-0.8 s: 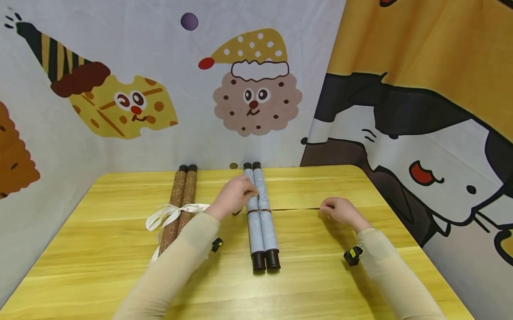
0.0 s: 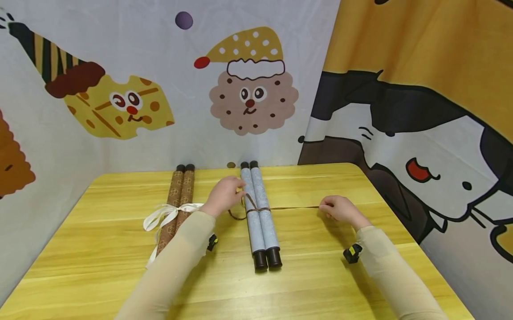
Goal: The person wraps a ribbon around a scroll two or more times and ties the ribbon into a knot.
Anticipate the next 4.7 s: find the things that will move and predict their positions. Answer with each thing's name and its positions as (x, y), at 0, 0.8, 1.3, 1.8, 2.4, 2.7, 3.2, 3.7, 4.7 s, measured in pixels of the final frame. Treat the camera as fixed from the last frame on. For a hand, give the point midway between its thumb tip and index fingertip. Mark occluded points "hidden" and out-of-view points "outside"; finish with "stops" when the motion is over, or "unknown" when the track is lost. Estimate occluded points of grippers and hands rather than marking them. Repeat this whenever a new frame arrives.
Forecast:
left hand: (247, 190) (247, 196) (245, 199) (246, 195) (252, 200) (256, 207) (256, 220) (257, 221) (257, 205)
right hand: (323, 209) (323, 212) (323, 213) (322, 212) (323, 201) (313, 182) (266, 163) (233, 186) (262, 205)

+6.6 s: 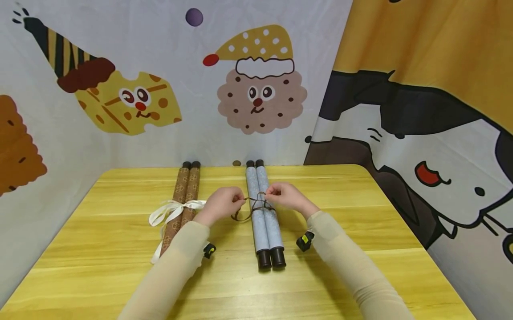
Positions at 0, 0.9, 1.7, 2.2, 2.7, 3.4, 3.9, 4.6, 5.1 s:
left hand: (245, 202) (275, 212) (252, 194) (258, 195) (259, 198) (258, 198) (256, 199) (252, 206) (253, 210)
right hand: (268, 198) (269, 196) (266, 199) (263, 199) (262, 199) (268, 219) (274, 217) (297, 209) (300, 217)

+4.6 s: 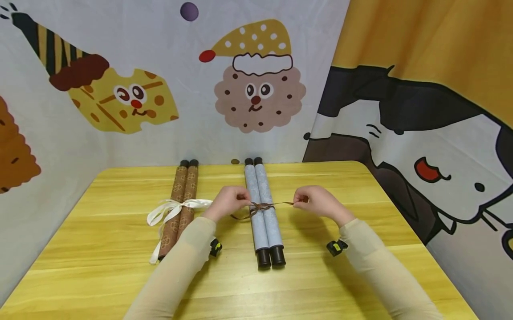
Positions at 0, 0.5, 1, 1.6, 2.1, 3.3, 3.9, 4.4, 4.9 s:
left hand: (251, 204) (252, 209) (253, 210) (253, 211) (254, 211) (254, 211) (254, 213) stops
right hand: (297, 207) (299, 215) (292, 220) (281, 206) (269, 204) (262, 208) (261, 219) (260, 223) (260, 226)

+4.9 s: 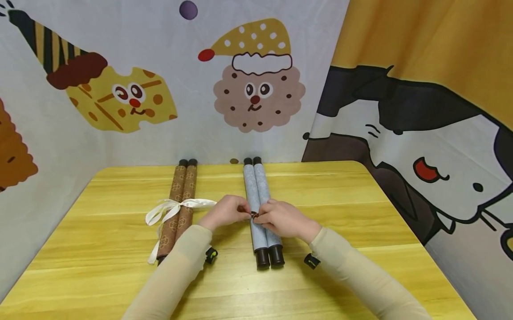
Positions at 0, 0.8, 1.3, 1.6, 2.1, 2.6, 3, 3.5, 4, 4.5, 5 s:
right hand: (259, 226) (259, 225) (259, 225) (263, 218) (264, 213) (261, 217) (260, 219) (260, 219) (264, 215) (264, 213) (271, 209)

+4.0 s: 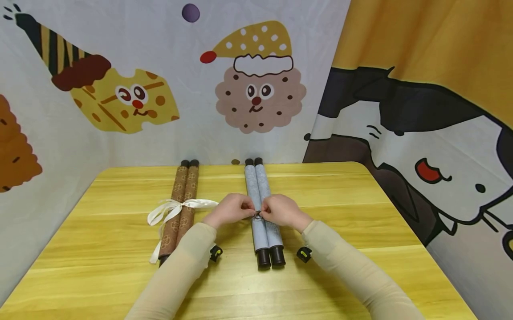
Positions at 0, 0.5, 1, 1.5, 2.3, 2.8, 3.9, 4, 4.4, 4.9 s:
left hand: (255, 214) (253, 214) (250, 214) (246, 212) (243, 211) (242, 211) (242, 208) (242, 205) (245, 206) (251, 221)
right hand: (265, 215) (265, 213) (272, 209) (280, 208) (288, 209) (290, 207) (292, 205) (292, 201) (286, 202) (267, 217)

